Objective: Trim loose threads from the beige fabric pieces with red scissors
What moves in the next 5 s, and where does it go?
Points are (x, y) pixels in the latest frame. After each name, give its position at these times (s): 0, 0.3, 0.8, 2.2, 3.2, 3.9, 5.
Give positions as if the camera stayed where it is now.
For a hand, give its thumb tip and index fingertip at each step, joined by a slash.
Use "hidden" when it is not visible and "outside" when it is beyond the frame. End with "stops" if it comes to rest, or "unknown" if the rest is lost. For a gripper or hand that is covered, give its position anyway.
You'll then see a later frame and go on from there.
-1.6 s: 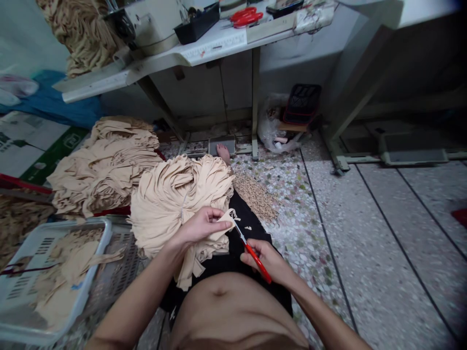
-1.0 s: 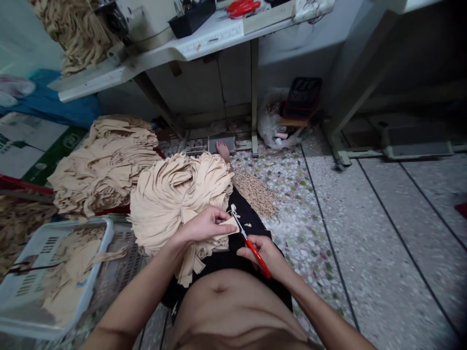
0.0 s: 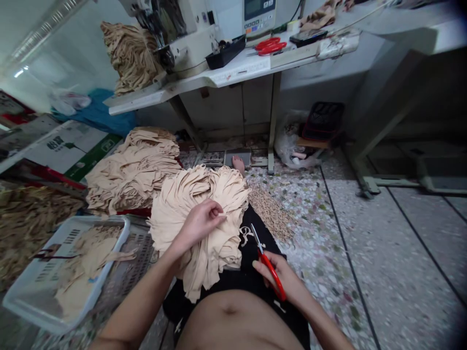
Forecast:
red-handled scissors: (266, 262) (265, 240) (264, 220) (256, 255) (255, 258) (260, 264) (262, 253)
left hand: (225, 215)/(223, 215) (225, 224)/(226, 226) (223, 224)/(225, 223) (241, 227)/(236, 229) (242, 229)/(238, 230) (249, 238)/(244, 241) (223, 218)/(223, 216)
right hand: (252, 264)/(264, 272) (246, 237)/(255, 245) (241, 223)/(252, 225) (241, 254)/(252, 255) (240, 254)/(253, 258) (245, 261)/(255, 264) (246, 256)/(259, 262)

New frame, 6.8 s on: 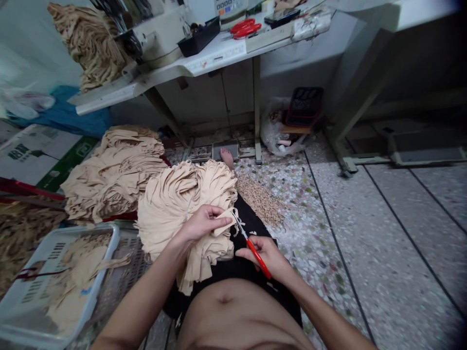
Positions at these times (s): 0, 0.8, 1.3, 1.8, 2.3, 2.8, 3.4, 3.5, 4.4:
red-handled scissors: (252, 249) (255, 253) (254, 255) (261, 221) (265, 234) (264, 238) (262, 240) (260, 239) (249, 245)
left hand: (234, 221)/(232, 222) (242, 233)/(238, 236) (241, 234)/(238, 237) (242, 237)/(233, 227) (224, 226)/(222, 224) (215, 257)/(218, 254) (213, 207)/(210, 202) (215, 215)/(213, 208) (231, 215)/(227, 217)
right hand: (237, 250)/(252, 256) (239, 255)/(255, 259) (239, 250)/(253, 258) (239, 228)/(249, 226) (249, 232)/(258, 238) (253, 228)/(250, 241) (247, 236)/(252, 249) (246, 236)/(253, 247) (236, 243)/(244, 248)

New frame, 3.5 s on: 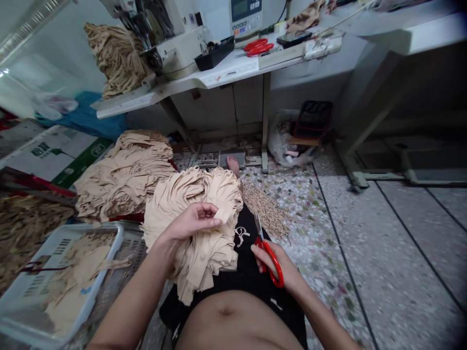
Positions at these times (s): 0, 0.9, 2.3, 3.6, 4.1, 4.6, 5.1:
red-handled scissors: (266, 252) (255, 257) (260, 264) (244, 214) (264, 210) (265, 219) (261, 239)
left hand: (223, 223)/(220, 216) (238, 224)/(233, 226) (250, 245)/(244, 249) (222, 235)/(225, 237) (233, 226)/(230, 224) (241, 233)/(230, 239) (229, 229)/(226, 228)
right hand: (252, 247)/(259, 260) (241, 254)/(249, 259) (245, 262)/(260, 269) (226, 217)/(238, 217) (241, 212)/(253, 213) (242, 222)/(253, 224) (242, 241)/(252, 246)

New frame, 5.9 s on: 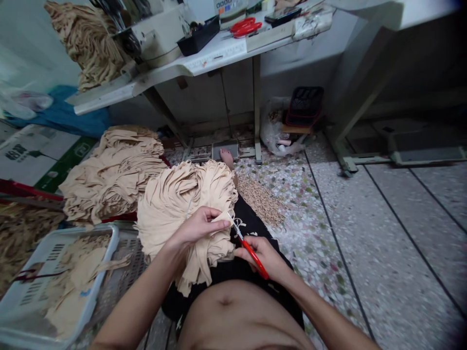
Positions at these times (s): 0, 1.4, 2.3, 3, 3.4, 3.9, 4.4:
red-handled scissors: (248, 250) (247, 257) (256, 242) (257, 237) (244, 215) (253, 213) (242, 238)
left hand: (232, 224)/(226, 230) (230, 233)/(230, 235) (212, 272)/(218, 264) (206, 201)/(203, 194) (218, 242)/(217, 225) (221, 223)/(223, 221) (211, 210)/(209, 210)
right hand: (234, 250)/(248, 258) (235, 254)/(241, 263) (240, 244)/(252, 249) (239, 239)/(253, 246) (223, 222)/(235, 218) (229, 214)/(244, 217) (231, 239)/(240, 245)

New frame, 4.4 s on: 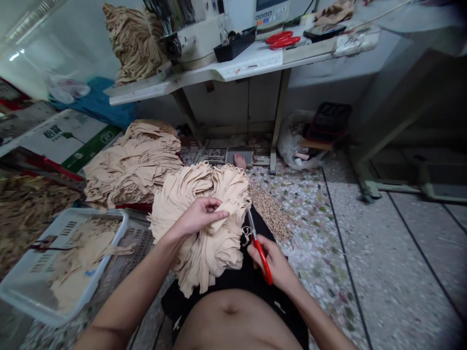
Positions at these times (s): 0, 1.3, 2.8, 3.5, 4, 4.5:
red-handled scissors: (258, 248) (253, 257) (251, 208) (276, 216) (282, 226) (267, 260)
left hand: (231, 215)/(227, 214) (244, 234)/(241, 238) (228, 222)/(227, 217) (241, 213)/(240, 199) (257, 241)/(251, 239) (249, 224)/(246, 226)
right hand: (246, 247)/(254, 255) (238, 255)/(247, 258) (233, 207)/(243, 208) (253, 218)/(263, 221) (258, 228)/(270, 228) (256, 257)/(261, 266)

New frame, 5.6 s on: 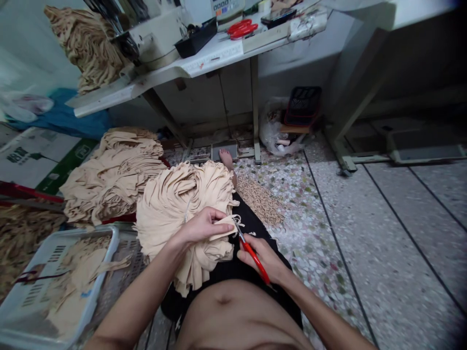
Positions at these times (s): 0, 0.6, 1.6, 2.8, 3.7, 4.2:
red-handled scissors: (249, 251) (255, 252) (247, 207) (251, 248) (249, 245) (251, 244)
left hand: (235, 228)/(232, 233) (237, 234)/(231, 238) (219, 275)/(222, 273) (231, 215)/(228, 216) (232, 220)/(231, 221) (237, 224)/(231, 231)
right hand: (235, 255)/(246, 256) (240, 255)/(255, 258) (230, 209)/(240, 212) (239, 247)/(246, 253) (235, 246)/(247, 250) (236, 247)/(253, 250)

